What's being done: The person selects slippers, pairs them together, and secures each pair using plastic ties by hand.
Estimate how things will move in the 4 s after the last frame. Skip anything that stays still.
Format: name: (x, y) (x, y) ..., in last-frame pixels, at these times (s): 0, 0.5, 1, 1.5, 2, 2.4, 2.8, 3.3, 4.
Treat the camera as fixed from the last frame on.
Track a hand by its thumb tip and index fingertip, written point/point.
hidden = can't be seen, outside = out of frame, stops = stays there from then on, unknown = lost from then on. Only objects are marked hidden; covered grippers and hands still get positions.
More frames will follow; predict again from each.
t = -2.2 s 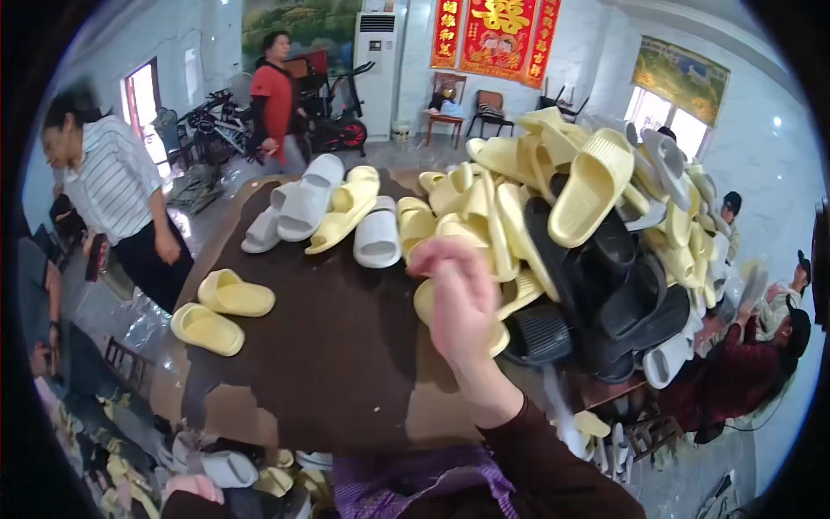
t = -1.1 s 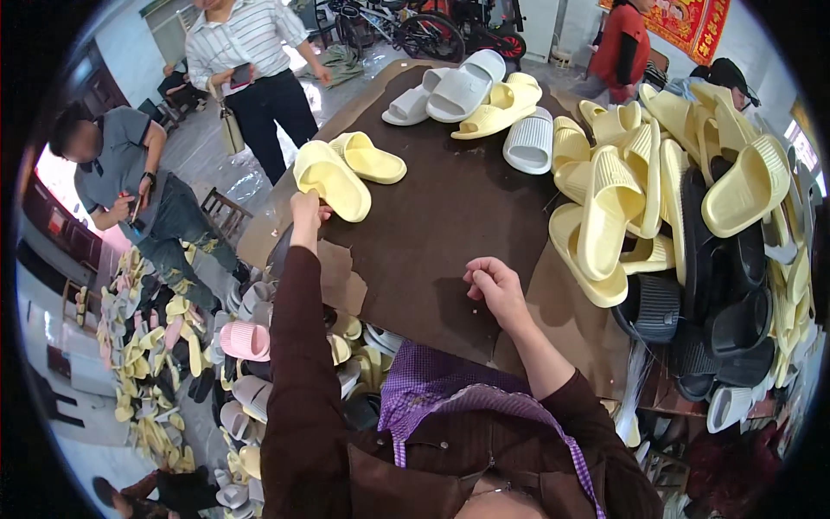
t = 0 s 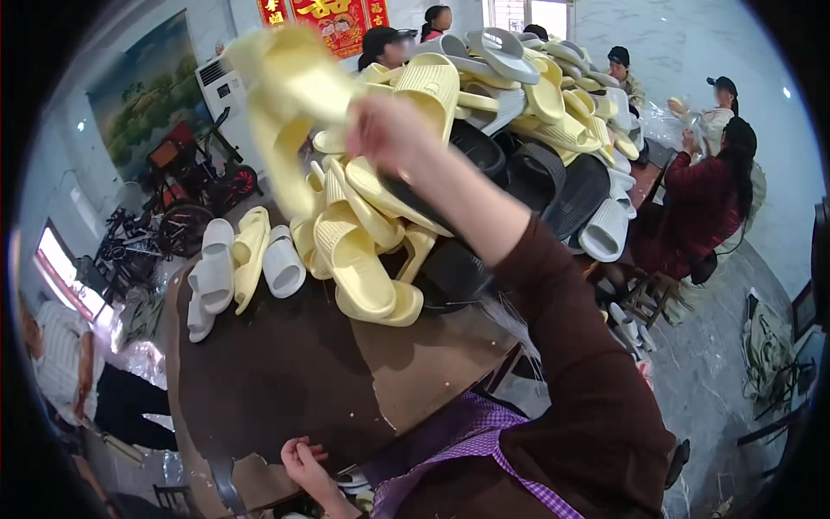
light grey slipper: (283, 267) (283, 267) (283, 267) (283, 267) (283, 286) (271, 376) (274, 395) (275, 397) (322, 387)
light grey slipper: (279, 237) (279, 237) (279, 237) (279, 237) (285, 251) (267, 323) (268, 336) (268, 338) (277, 348)
left hand: (298, 443)/(298, 437) (311, 437)/(304, 429) (308, 406)/(306, 400) (292, 292)/(288, 293) (280, 305)/(277, 302) (266, 410)/(264, 397) (261, 443)/(243, 442) (276, 433)/(268, 428) (375, 430)/(371, 419)
right hand: (359, 103)/(356, 109) (469, 55)/(457, 58) (373, 366)/(366, 369) (374, 393)/(365, 391) (376, 386)/(369, 382) (375, 387)/(370, 384) (375, 385)/(367, 383) (372, 389)/(366, 386) (359, 395)/(350, 381)

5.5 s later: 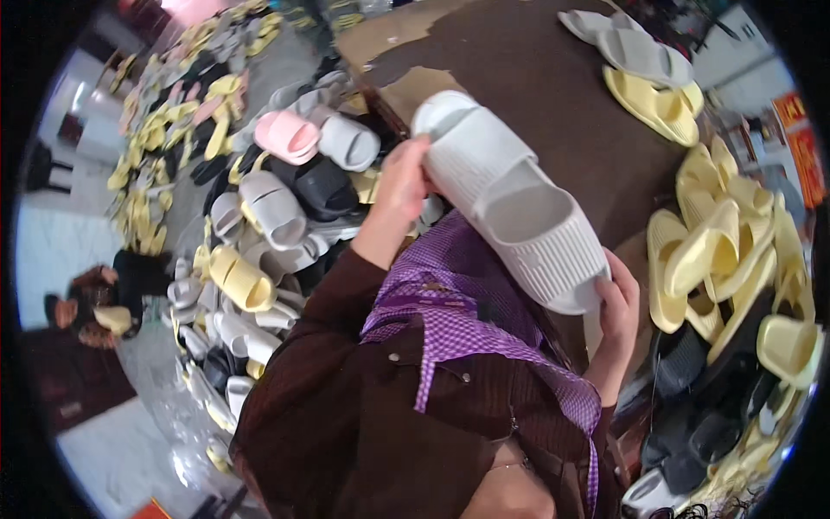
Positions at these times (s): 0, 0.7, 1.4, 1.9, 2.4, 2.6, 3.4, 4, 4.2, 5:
light grey slipper: (542, 245) (620, 280) (609, 227) stops
light grey slipper: (469, 151) (481, 137) (559, 170) stops
thin clear plastic tie: hidden hidden hidden hidden (612, 374) (612, 374) (597, 363) (611, 354) (616, 354) (607, 358)
left hand: (426, 135)/(438, 138) (466, 53)/(475, 59) (534, 151)/(540, 141) (550, 254)/(559, 242) (562, 280)/(572, 272) (572, 311)/(580, 303) (613, 351)/(606, 352) (610, 354)/(603, 356) (611, 352)/(605, 354) (604, 356)/(600, 357)
right hand: (605, 285)/(600, 252) (711, 251)/(714, 232) (594, 338)/(602, 337) (615, 385)/(619, 386) (610, 381)/(610, 382) (608, 384)/(611, 383) (597, 372)/(603, 375) (612, 366)/(621, 355) (623, 364)/(628, 358) (624, 360)/(621, 360)

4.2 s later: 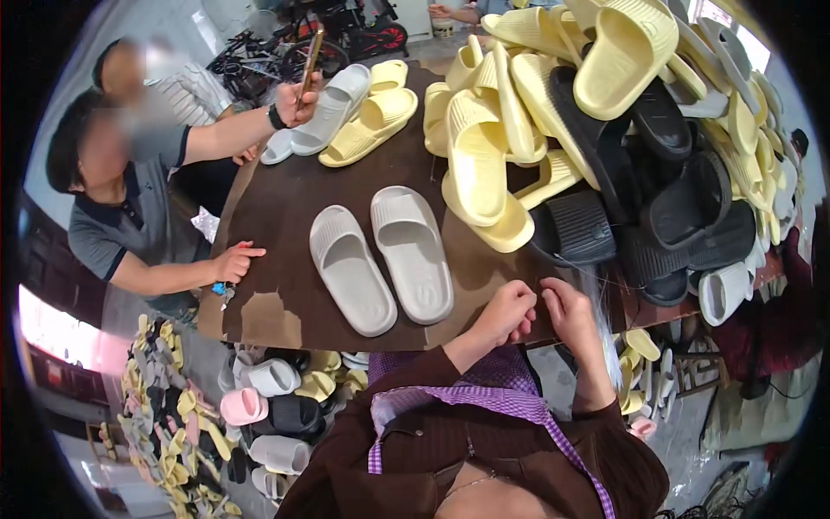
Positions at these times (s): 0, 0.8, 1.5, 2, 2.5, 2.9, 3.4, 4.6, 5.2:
thin clear plastic tie: (537, 293) (534, 304) (410, 319) (318, 296) (401, 322) (409, 332) (404, 270) (401, 227) (384, 209)
left hand: (536, 295)/(535, 302) (529, 308)/(529, 312) (429, 335)/(429, 337) (347, 334)/(353, 333) (380, 327)/(389, 325) (385, 325)/(394, 331) (393, 284)/(401, 289) (386, 246)/(392, 248) (365, 241)/(370, 252)
right hand: (547, 293)/(546, 283) (550, 286)/(552, 286) (573, 282)/(577, 270) (548, 303)/(547, 292) (425, 332)/(414, 321) (432, 329)/(429, 324) (425, 267)/(422, 264) (414, 184)/(419, 179) (404, 176)/(404, 168)

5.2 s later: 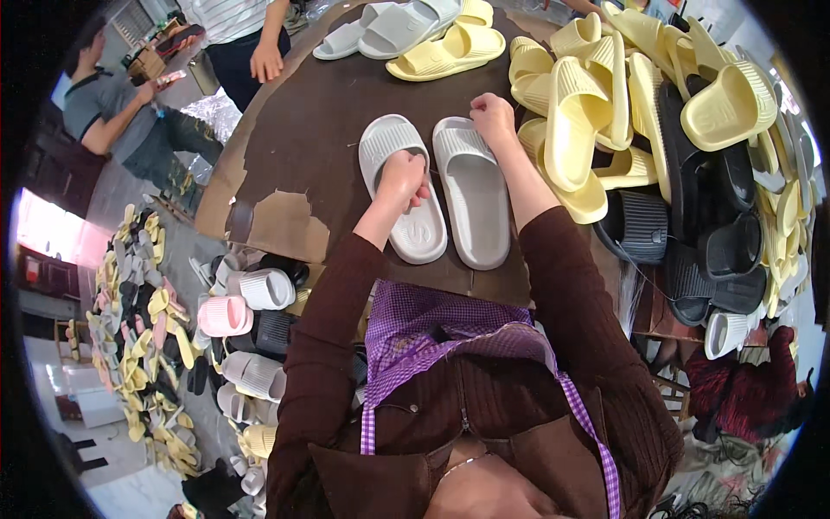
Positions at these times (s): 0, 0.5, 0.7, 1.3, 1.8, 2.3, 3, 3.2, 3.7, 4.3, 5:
light grey slipper: (472, 191) (467, 204) (465, 195) (468, 196) (473, 234) (485, 251) stops
light grey slipper: (398, 182) (397, 188) (399, 187) (399, 187) (410, 233) (449, 256) stops
thin clear plastic tie: (447, 136) (383, 129) (372, 132) (395, 124) (411, 134) (452, 149) (456, 149) (453, 152) (450, 157) (445, 167) (454, 152)
left hand: (421, 163)/(423, 175) (420, 162)/(429, 171) (422, 161)/(431, 168) (424, 159)/(433, 180) (404, 136)/(412, 137) (450, 152)/(449, 152) (450, 146)/(453, 144) (448, 148)/(453, 148) (445, 153)/(448, 155) (439, 160)/(443, 164) (439, 157)/(443, 158)
right hand: (475, 112)/(476, 103) (382, 126)/(378, 122) (379, 130)/(377, 128) (389, 110)/(387, 111) (420, 124)/(418, 125) (465, 143)/(462, 142) (465, 150)/(461, 147) (463, 153)/(458, 148) (458, 157)/(454, 154) (455, 164)/(453, 159) (470, 147)/(469, 143)

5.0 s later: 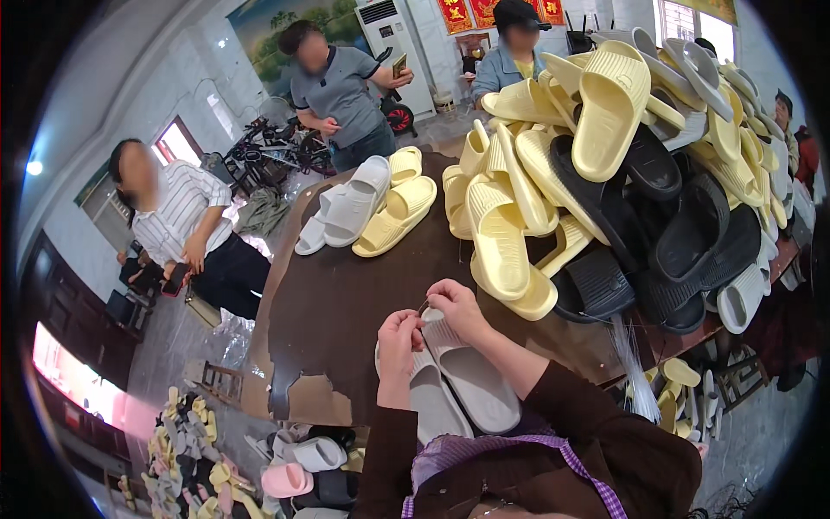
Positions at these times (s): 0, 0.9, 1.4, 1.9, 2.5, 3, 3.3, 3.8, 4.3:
light grey slipper: (472, 375) (472, 375) (469, 364) (464, 352) (426, 337) (590, 102) outside (710, 74) hidden
light grey slipper: (433, 397) (433, 397) (392, 364) (373, 366) (380, 341) (500, 99) (644, 8) (656, 50) hidden
thin clear plastic tie: (423, 306) (410, 310) (402, 313) (381, 305) hidden hidden hidden hidden hidden
left hand: (411, 316)/(415, 315) (423, 441)/(424, 445) (420, 415)/(418, 413) (403, 415)/(402, 413) (441, 400)/(444, 389) (446, 399)/(452, 396) stops
right hand: (431, 298)/(429, 295) (436, 316)/(432, 305) (506, 400)/(512, 371) (502, 373)/(502, 347) (460, 397)/(456, 359) (629, 160)/(614, 132) (686, 3)/(688, 15) (714, 46)/(716, 47) (563, 149)/(540, 126)

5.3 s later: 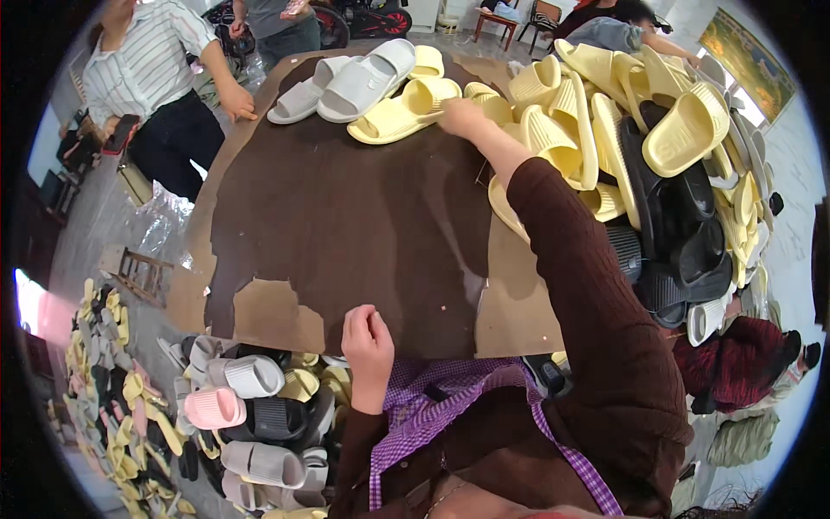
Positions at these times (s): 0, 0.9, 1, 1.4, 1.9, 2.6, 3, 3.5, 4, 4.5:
yellow slipper: (495, 115) (458, 70) (421, 83) (456, 255) (472, 288) (482, 298) (453, 339) (436, 363) (410, 339) (414, 317)
yellow slipper: (481, 96) (469, 21) (423, 23) (352, 237) (375, 313) (289, 268) (352, 281) (385, 268) (419, 284) (419, 284)
yellow slipper: (580, 130) (580, 130) (580, 130) (580, 130) (580, 130) (580, 130) (580, 130) (580, 130) (422, 189) (421, 106)
left hand: (373, 315)/(371, 309) (378, 310)/(376, 305) (373, 312)/(371, 307) (351, 302)/(349, 293) (312, 326)/(310, 314) (259, 331)/(248, 323) (305, 335)/(291, 320) (253, 390)/(227, 371) (367, 339)/(334, 313) (366, 319)/(339, 291)
right hand: (439, 118)/(447, 112) (456, 59)/(466, 53) (420, 67)/(430, 60) (429, 250)/(425, 236) (462, 294)/(457, 292) (470, 299)/(465, 282) (399, 311)/(385, 283) (391, 297)/(378, 296) (418, 212)/(419, 194) (415, 112)/(423, 111)

